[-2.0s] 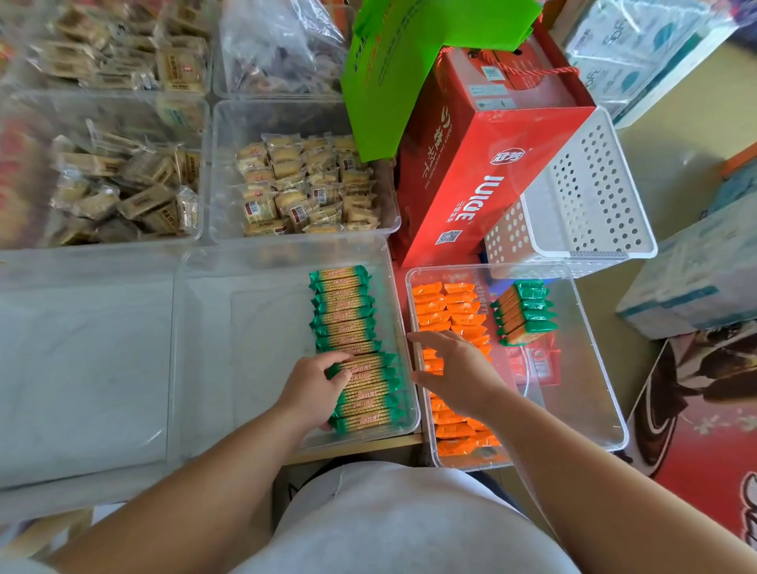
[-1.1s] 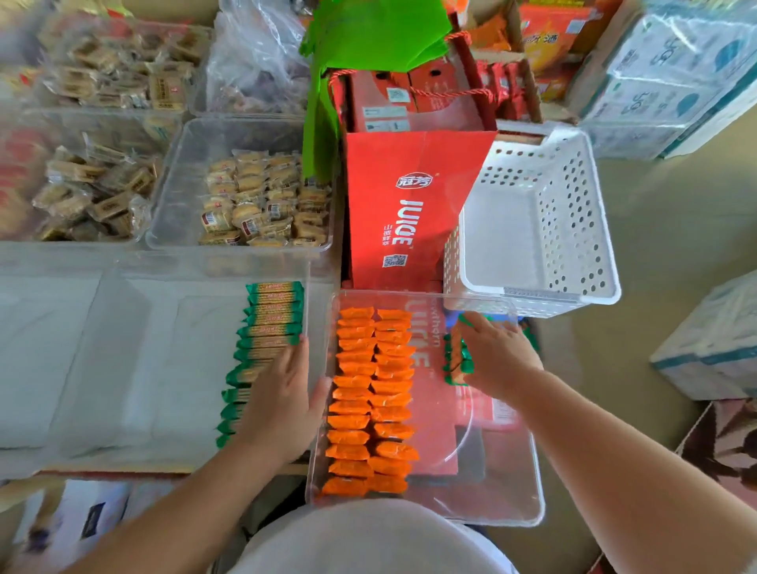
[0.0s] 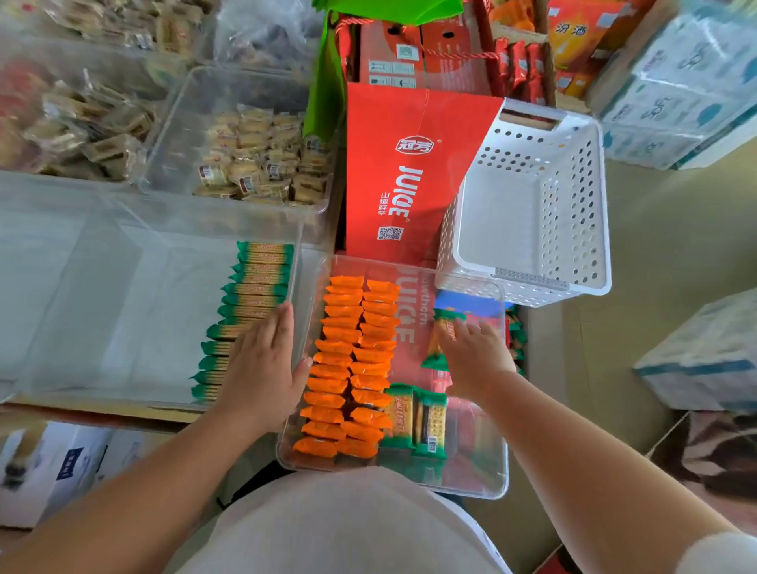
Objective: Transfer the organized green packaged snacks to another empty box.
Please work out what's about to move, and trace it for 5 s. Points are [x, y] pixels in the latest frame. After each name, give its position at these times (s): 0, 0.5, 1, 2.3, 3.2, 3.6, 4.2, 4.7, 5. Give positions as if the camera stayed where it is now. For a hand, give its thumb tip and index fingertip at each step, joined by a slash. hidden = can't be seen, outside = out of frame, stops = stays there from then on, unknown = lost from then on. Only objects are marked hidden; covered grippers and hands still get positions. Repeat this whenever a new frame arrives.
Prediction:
bunch of green snack packets: [444, 338] [438, 336] [426, 332] [250, 307] stops
small stack of green snack packets: [416, 420] [416, 420] [416, 420] [416, 420] [414, 417] [412, 411] [413, 425] [374, 274] [248, 243]
left hand: [312, 353]/[284, 301] [307, 356]/[283, 307] [309, 347]/[285, 298] [234, 306]/[234, 287] [249, 315]/[228, 289] [248, 316]/[229, 289] [249, 315]/[231, 287] [240, 312]/[230, 286] [231, 285]/[223, 238]
right hand: [444, 382]/[437, 317] [438, 335]/[459, 315] [409, 329]/[439, 318] [278, 284]/[294, 261] [423, 402]/[422, 382] [405, 403]/[407, 370] [400, 434]/[413, 400] [377, 278]/[389, 271] [250, 261]/[263, 233]

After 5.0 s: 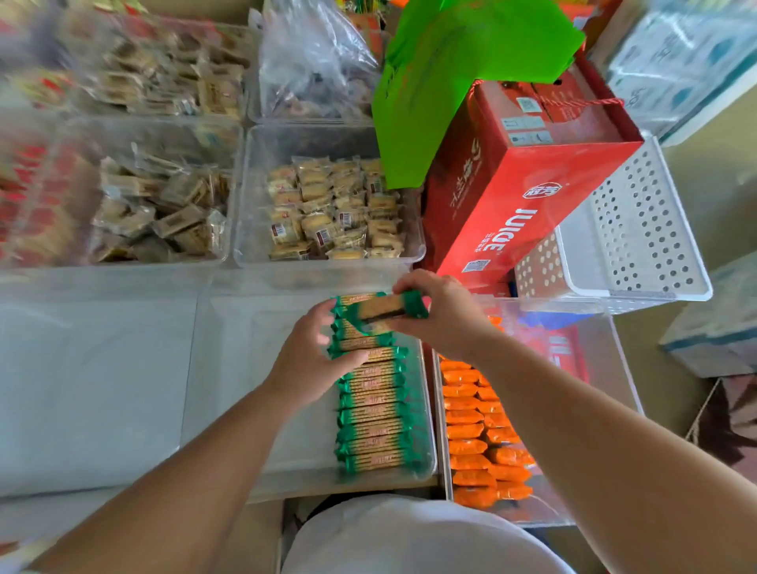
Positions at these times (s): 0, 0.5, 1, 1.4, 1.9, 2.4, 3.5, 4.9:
small stack of green snack packets: [384, 308] [368, 331] [374, 340] [372, 339] [365, 354] stops
bunch of orange snack packets: [506, 449] [506, 449] [506, 449] [506, 449] [506, 449] [513, 448] [502, 446] [542, 441]
left hand: [364, 351]/[340, 303] [367, 342]/[364, 323] [382, 351]/[370, 325] [383, 352]/[352, 319] [464, 438]/[425, 384] [456, 445]/[419, 395] [458, 446]/[419, 396] [549, 486]/[481, 391]
right hand: [391, 326]/[395, 295] [375, 340]/[388, 327] [406, 346]/[403, 337] [458, 347]/[466, 310] [514, 494]/[490, 407] [527, 498]/[496, 425] [516, 501]/[485, 425] [566, 485]/[530, 388]

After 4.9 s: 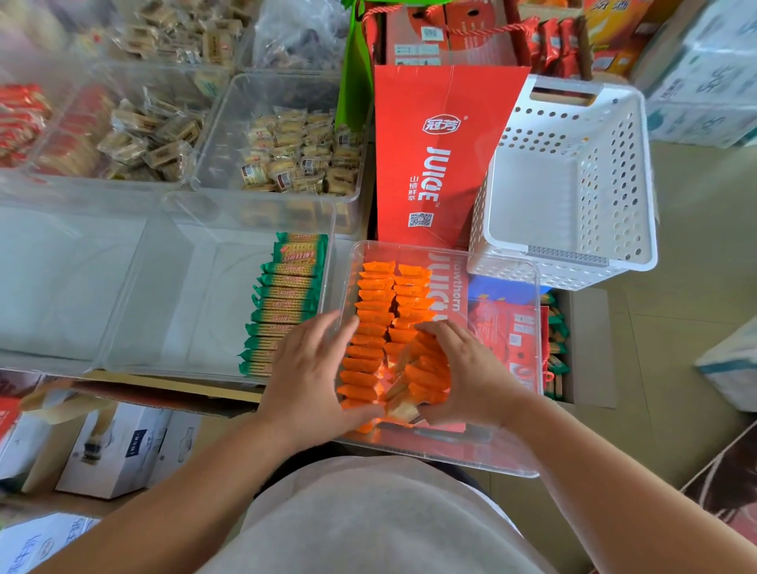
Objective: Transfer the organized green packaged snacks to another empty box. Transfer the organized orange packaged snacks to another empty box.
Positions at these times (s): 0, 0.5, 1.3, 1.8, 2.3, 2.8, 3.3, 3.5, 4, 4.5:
bunch of orange snack packets: [416, 376] [371, 342] [284, 331] [136, 270] [97, 297] [135, 326] [126, 344] [114, 336] [125, 335] [106, 339]
small bunch of orange snack packets: [410, 324] [408, 332] [405, 344] [281, 260] [163, 276] [151, 277] [143, 274] [121, 260] [97, 250] [84, 252]
left hand: [387, 403]/[354, 313] [378, 397]/[364, 296] [310, 375]/[276, 289] [163, 315]/[135, 232] [90, 328]/[99, 276] [123, 362]/[151, 301] [142, 321]/[149, 313] [129, 300]/[135, 304] [129, 299]/[139, 285] [100, 286]/[112, 291]
right hand: [416, 413]/[414, 324] [400, 330]/[414, 296] [398, 374]/[399, 336] [253, 280]/[286, 248] [142, 290]/[163, 251] [134, 288]/[153, 253] [125, 282]/[145, 251] [100, 268]/[127, 234] [84, 263]/[104, 232] [80, 263]/[90, 232]

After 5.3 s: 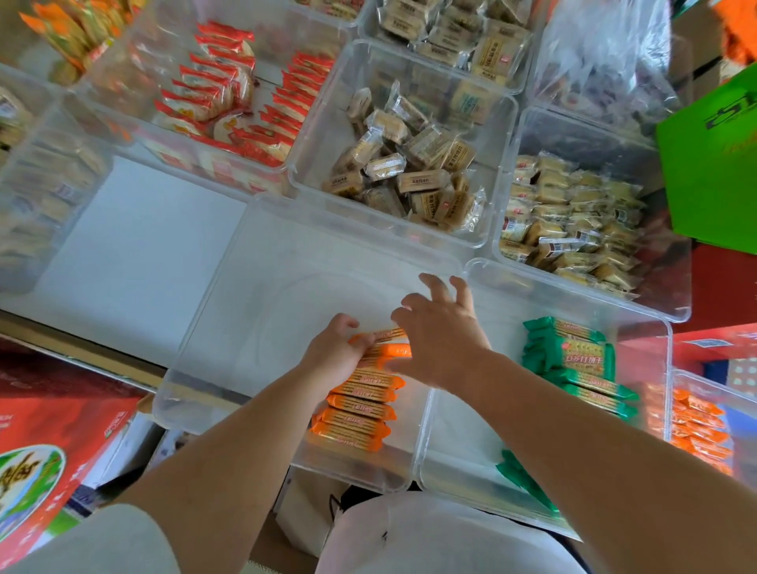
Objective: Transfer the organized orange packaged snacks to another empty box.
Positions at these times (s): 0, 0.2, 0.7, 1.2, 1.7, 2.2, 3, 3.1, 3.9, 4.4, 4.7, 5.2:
small bunch of orange snack packets: [381, 346] [389, 345] [389, 353] [384, 356] [384, 346] [387, 349] [392, 363] stops
bunch of orange snack packets: [705, 428] [705, 428] [705, 428] [705, 428] [705, 428] [705, 428] [705, 428] [705, 428] [705, 428] [705, 428] [695, 443] [679, 451]
left hand: [372, 331]/[362, 329] [395, 343]/[380, 346] [383, 375]/[396, 341] [388, 367]/[382, 345] [394, 342]/[356, 331] [374, 326]/[357, 336] [393, 337]/[402, 333] [373, 316]/[368, 303] [422, 322]/[405, 306] [702, 476]/[682, 405] [686, 465]/[693, 407] [680, 463]/[669, 406]
right hand: [379, 359]/[393, 314] [424, 350]/[437, 315] [427, 351]/[446, 294] [427, 351]/[446, 297] [429, 350]/[447, 297] [430, 349]/[452, 294] [428, 351]/[463, 290] [428, 350]/[465, 291] [487, 365]/[512, 310] [717, 489]/[740, 434] [691, 473]/[703, 401] [672, 476]/[685, 422]

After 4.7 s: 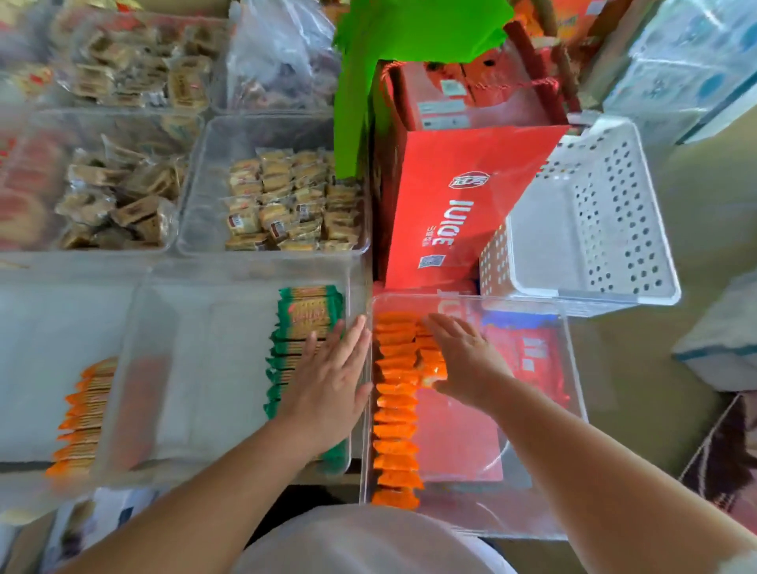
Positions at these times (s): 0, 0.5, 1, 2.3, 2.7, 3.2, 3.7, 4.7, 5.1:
bunch of orange snack packets: [431, 353] [430, 366] [474, 375] [76, 333] [134, 329] [137, 334] [148, 330] [106, 337] [106, 337]
left hand: [375, 376]/[365, 322] [371, 376]/[361, 329] [454, 446]/[427, 317] [73, 366]/[45, 324] [122, 358]/[119, 296] [148, 345]/[104, 305] [134, 317]/[113, 309] [83, 364]/[73, 351] [325, 390]/[315, 363]
right hand: [433, 381]/[426, 312] [429, 390]/[429, 337] [485, 428]/[485, 349] [114, 366]/[131, 308] [116, 366]/[134, 307] [113, 367]/[131, 306] [113, 369]/[133, 307] [148, 354]/[166, 295] [386, 410]/[390, 376]

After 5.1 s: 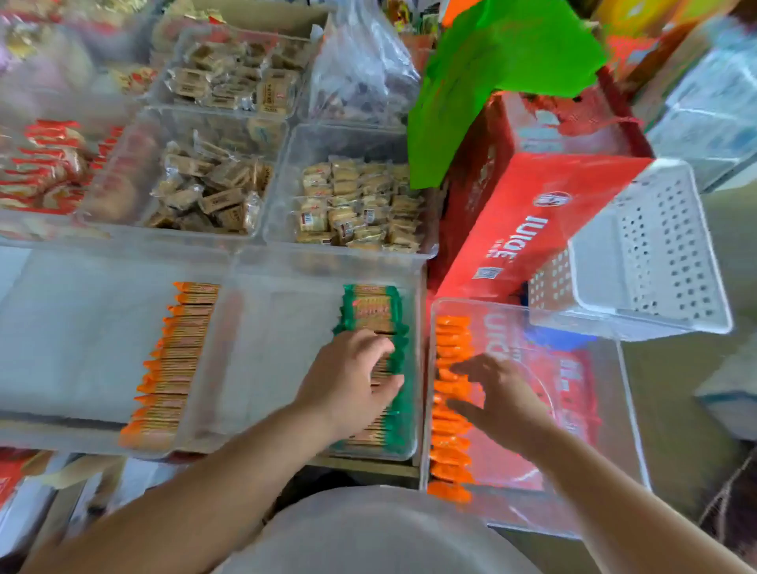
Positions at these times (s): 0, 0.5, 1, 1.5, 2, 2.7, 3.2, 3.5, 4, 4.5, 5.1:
bunch of orange snack packets: [451, 451] [459, 461] [478, 459] [478, 461] [468, 461] [506, 463] [505, 445] [471, 407] [397, 422] [306, 366] [137, 365]
bunch of orange snack packets: [452, 385] [452, 385] [452, 385] [452, 385] [452, 385] [452, 385] [452, 385] [452, 385] [445, 405] [458, 366] [288, 372]
left hand: [401, 375]/[389, 351] [429, 428]/[420, 380] [435, 445]/[421, 389] [440, 449]/[423, 386] [441, 450]/[421, 389] [502, 508]/[468, 394] [513, 487]/[492, 403] [494, 448]/[448, 367] [425, 457]/[372, 391] [334, 390]/[291, 340] [155, 400]/[131, 350]
right hand: [446, 403]/[448, 373] [450, 497]/[431, 430] [475, 499]/[452, 430] [483, 504]/[461, 449] [485, 498]/[453, 466] [516, 487]/[528, 480] [521, 461]/[514, 421] [506, 384]/[498, 356] [452, 440]/[438, 393] [448, 401]/[468, 352] [247, 400]/[307, 343]

